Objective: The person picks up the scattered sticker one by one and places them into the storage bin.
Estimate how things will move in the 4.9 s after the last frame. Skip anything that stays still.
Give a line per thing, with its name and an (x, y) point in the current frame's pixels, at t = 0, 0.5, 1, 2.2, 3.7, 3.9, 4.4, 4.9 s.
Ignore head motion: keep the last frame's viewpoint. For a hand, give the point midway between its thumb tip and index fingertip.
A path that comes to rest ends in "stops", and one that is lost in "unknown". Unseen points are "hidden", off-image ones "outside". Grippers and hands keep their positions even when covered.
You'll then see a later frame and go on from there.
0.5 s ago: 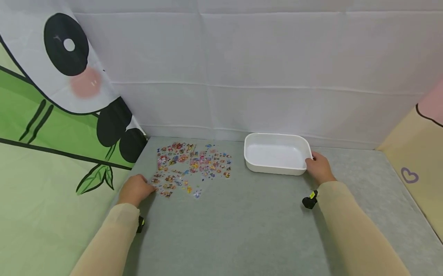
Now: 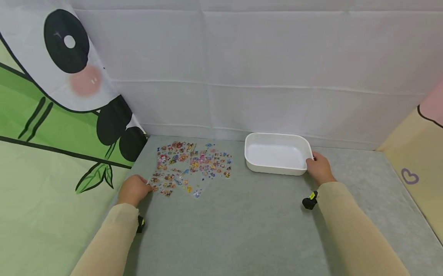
clear sticker sheet with brown and orange figures: (165, 180) (165, 179) (162, 174) (190, 156) (252, 146) (257, 146) (266, 146) (265, 150)
left hand: (143, 188) (142, 187) (140, 181) (174, 166) (235, 154) (239, 153) (249, 152) (250, 156)

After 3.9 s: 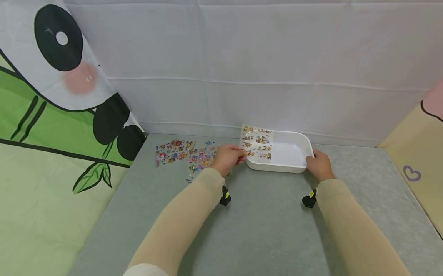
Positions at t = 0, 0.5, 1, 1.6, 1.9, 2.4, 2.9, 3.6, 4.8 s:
clear sticker sheet with brown and orange figures: (257, 144) (266, 144) (265, 148) (273, 154) stops
left hand: (238, 151) (249, 151) (250, 155) (242, 151) (238, 149) (222, 148) (209, 150) (200, 163) (201, 166)

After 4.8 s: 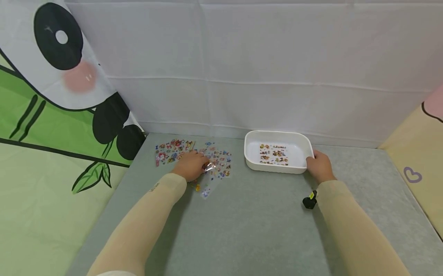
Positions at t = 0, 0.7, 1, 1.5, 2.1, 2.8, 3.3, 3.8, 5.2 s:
clear sticker sheet with blue and yellow figures: (204, 179) (204, 178) (204, 177) (206, 177) (211, 176) (217, 169) (223, 163) (232, 154) (265, 144)
left hand: (201, 166) (200, 168) (200, 170) (199, 170) (199, 168) (204, 160) (208, 154) (216, 147) (247, 147)

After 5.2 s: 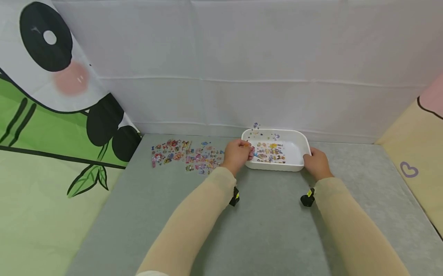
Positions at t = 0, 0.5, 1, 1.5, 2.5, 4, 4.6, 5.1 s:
clear sticker sheet with blue and yellow figures: (262, 143) (263, 143) (261, 146) (273, 153) stops
left hand: (244, 146) (247, 146) (247, 150) (240, 149) (201, 151) (202, 153) (203, 154) (197, 150)

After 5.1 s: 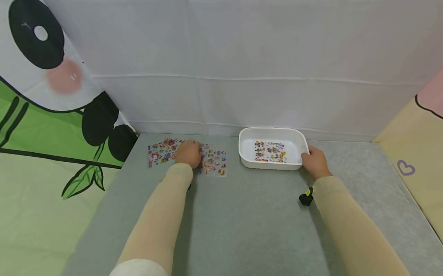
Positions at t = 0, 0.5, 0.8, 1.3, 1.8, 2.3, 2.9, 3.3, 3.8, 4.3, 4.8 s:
clear sticker sheet with pastel figures: (206, 159) (207, 160) (208, 161) (209, 161) (209, 161) (209, 162) (211, 162) (215, 161) (216, 161) (217, 156) (224, 153)
left hand: (194, 149) (196, 149) (198, 149) (198, 149) (196, 149) (194, 150) (196, 155) (200, 154) (200, 152) (198, 150) (204, 144)

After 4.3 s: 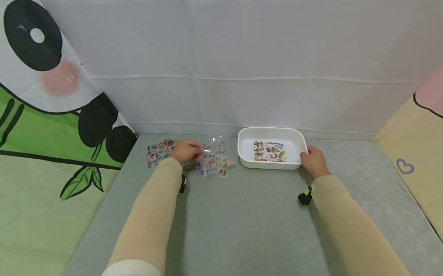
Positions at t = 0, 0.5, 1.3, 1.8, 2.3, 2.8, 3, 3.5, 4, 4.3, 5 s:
clear sticker sheet with pastel figures: (216, 156) (223, 153) (242, 140) (255, 140) (265, 144) (264, 147) (276, 152) stops
left hand: (197, 150) (203, 144) (220, 140) (234, 141) (246, 143) (243, 141) (238, 140) (228, 141) (203, 138) (193, 139) (196, 148)

